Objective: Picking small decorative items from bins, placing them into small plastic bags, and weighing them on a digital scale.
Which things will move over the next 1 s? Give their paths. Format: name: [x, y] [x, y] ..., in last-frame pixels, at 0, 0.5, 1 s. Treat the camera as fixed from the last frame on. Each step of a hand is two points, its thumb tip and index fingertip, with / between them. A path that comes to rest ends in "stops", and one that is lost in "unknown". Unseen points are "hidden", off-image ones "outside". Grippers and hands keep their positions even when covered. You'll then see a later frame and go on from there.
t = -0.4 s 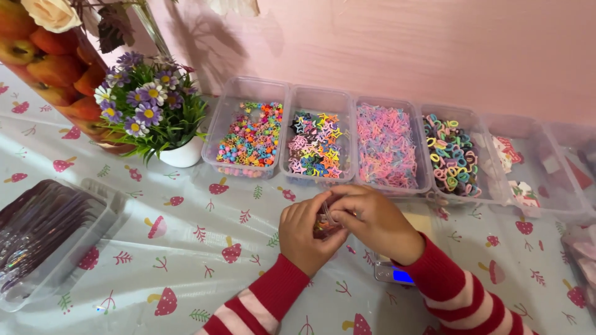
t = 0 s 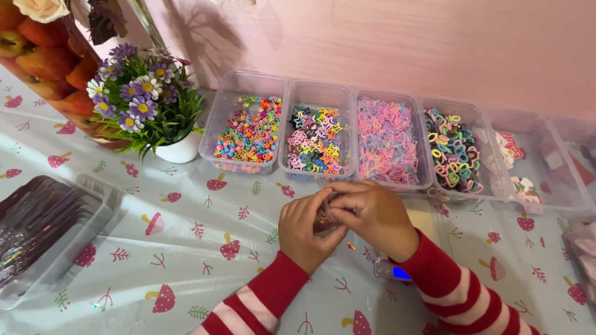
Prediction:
left hand: [348, 220]/[328, 190] [345, 219]/[319, 186] [346, 218]/[331, 207]

